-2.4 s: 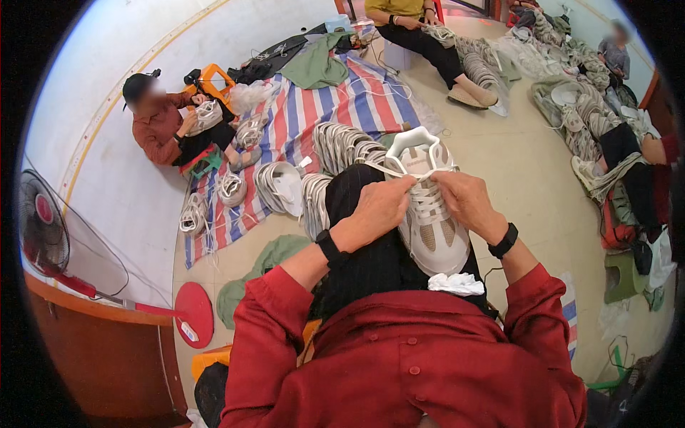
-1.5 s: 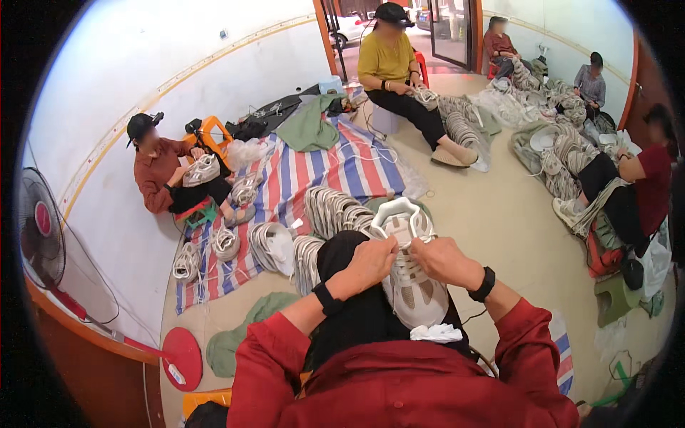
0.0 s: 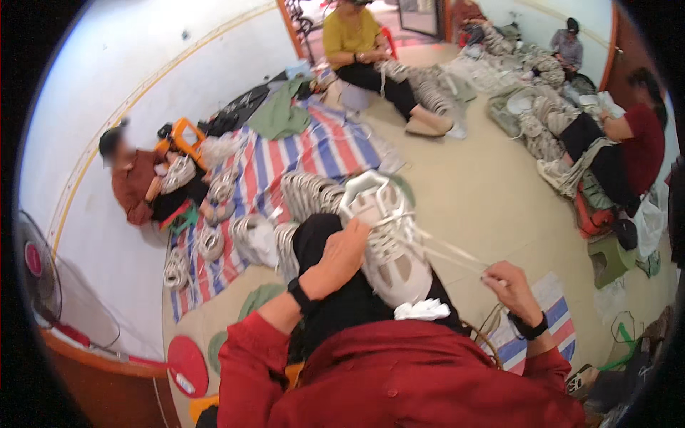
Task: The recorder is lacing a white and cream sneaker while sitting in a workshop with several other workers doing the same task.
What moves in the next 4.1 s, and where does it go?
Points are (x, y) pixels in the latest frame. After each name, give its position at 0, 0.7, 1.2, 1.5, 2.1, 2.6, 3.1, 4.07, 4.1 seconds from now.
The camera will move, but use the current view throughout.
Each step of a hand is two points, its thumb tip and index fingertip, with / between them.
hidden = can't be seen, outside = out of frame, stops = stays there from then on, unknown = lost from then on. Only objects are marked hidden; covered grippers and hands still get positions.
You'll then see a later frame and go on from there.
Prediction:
cream flat shoelace: (391, 227) (391, 225) (386, 229) (383, 230) (378, 231) (374, 232) (378, 231) stops
left hand: (358, 244)/(365, 234) (370, 234)/(370, 229) (359, 268)/(365, 256) (322, 319)/(331, 309) (277, 361)/(296, 355) (290, 370)/(288, 375) (249, 345)/(250, 356) (363, 235)/(367, 225) (364, 234)/(368, 225)
right hand: (489, 279)/(491, 276) (472, 311)/(467, 310) (479, 287)/(479, 289) (470, 265)/(468, 272) (481, 252)/(481, 263) (508, 232)/(508, 245) (502, 228)/(502, 242) (393, 222)/(390, 216) (392, 222)/(390, 216)

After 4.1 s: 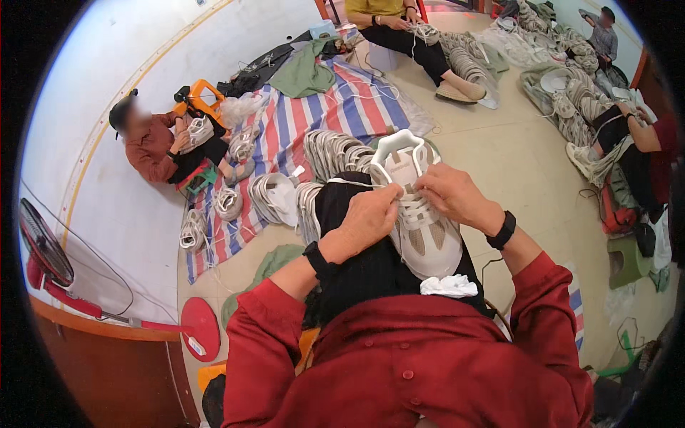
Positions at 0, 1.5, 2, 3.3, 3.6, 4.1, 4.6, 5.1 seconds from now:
left hand: (394, 202)/(399, 192) (261, 247)/(259, 244) (276, 264)/(284, 257) (238, 158)/(229, 143) (372, 221)/(376, 202) (368, 193)/(371, 191) (343, 200)/(347, 190) (408, 211)/(405, 205)
right hand: (426, 192)/(424, 185) (511, 239)/(513, 236) (529, 240)/(524, 241) (539, 115)/(537, 103) (442, 207)/(442, 195) (440, 201)/(444, 199) (440, 160)/(438, 151) (426, 210)/(425, 200)

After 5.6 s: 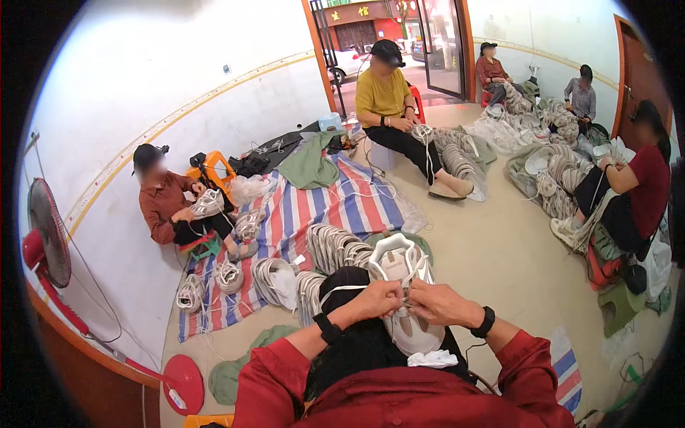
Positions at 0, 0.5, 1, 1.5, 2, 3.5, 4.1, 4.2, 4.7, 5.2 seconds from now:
left hand: (400, 302)/(399, 302) (274, 315)/(267, 316) (255, 328)/(254, 332) (240, 384)/(243, 383) (241, 307)/(239, 316) (395, 303)/(395, 298) (396, 310)/(391, 305) (397, 310)/(393, 304) (357, 333)/(349, 332) (240, 351)/(236, 352)
right hand: (412, 309)/(417, 301) (519, 290)/(524, 294) (526, 307)/(527, 310) (526, 320)/(526, 330) (575, 308)/(566, 317) (418, 295)/(416, 291) (467, 325)/(472, 322) (497, 329)/(502, 329) (542, 336)/(542, 348) (529, 330)/(531, 341)

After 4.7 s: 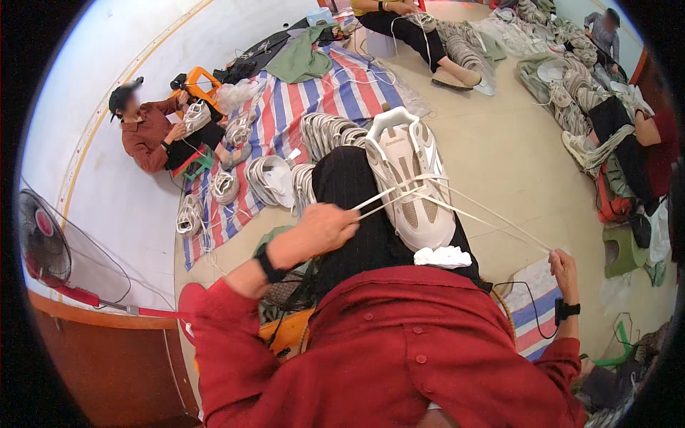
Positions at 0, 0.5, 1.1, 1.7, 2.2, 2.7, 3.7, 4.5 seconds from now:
cream flat shoelace: (415, 187) (410, 188) (412, 188) (413, 191) (413, 190) (415, 187) (419, 182) (400, 185)
left hand: (356, 227)/(347, 225) (234, 264)/(231, 266) (273, 209)/(281, 198) (382, 199)/(380, 204) (355, 210)/(356, 220) (321, 184)/(321, 163) (370, 176)/(373, 175) (363, 182)/(365, 180)
right hand: (554, 252)/(553, 265) (541, 241)/(542, 254) (491, 192)/(488, 185) (443, 190)/(447, 196) (478, 206)/(478, 206) (438, 193)/(439, 182) (471, 154)/(467, 143) (415, 179)/(417, 177)

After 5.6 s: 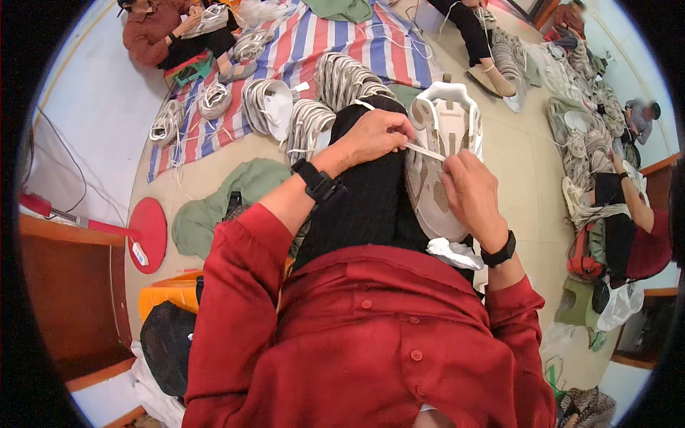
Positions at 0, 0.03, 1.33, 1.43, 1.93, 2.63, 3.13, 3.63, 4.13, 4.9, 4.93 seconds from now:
cream flat shoelace: (438, 157) (437, 157) (438, 156) (440, 157) (455, 166) (453, 165) (461, 161) (457, 160) (450, 165) (445, 174) (445, 173)
left hand: (405, 140)/(411, 140) (404, 140)/(411, 140) (405, 141)/(412, 141) (405, 140)/(412, 141) (403, 142)/(410, 142) (403, 143)/(409, 140) (402, 148)/(407, 149) (398, 146)/(402, 148) (390, 156)/(393, 152) stops
right hand: (447, 176)/(451, 170) (446, 176)/(451, 170) (447, 175)/(452, 170) (450, 176)/(453, 171) (487, 170)/(486, 168) (473, 167)/(476, 166) (486, 156)/(490, 158) (482, 170)/(485, 167) (487, 143)/(485, 135) (474, 124)/(468, 121) (475, 125)/(469, 121)

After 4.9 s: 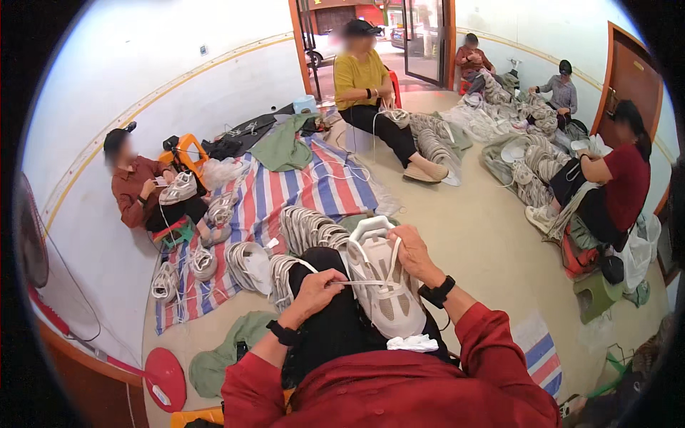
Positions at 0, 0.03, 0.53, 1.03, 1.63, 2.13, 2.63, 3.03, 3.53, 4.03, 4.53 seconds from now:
cream flat shoelace: (387, 284) (387, 283) (387, 288) (386, 289) (384, 279) (382, 282) (378, 278) (383, 280) (383, 284) (373, 285) (377, 277)
left hand: (340, 287)/(341, 281) (341, 287)/(342, 281) (341, 290)/(344, 286) (336, 302)/(338, 300) (285, 303)/(286, 295) (266, 310)/(267, 306) (237, 318)/(237, 307) (351, 301)/(350, 289) (339, 308)/(339, 302) (304, 306)/(306, 302) (231, 305)/(231, 303)
right hand: (393, 237)/(389, 236) (394, 237)/(390, 236) (393, 241)/(390, 239) (397, 244)/(394, 241) (394, 234)/(389, 231) (389, 235)/(382, 233) (383, 232)/(378, 228) (390, 233)/(386, 231) (386, 237)/(382, 234) (367, 245)/(365, 238) (423, 232)/(420, 237)

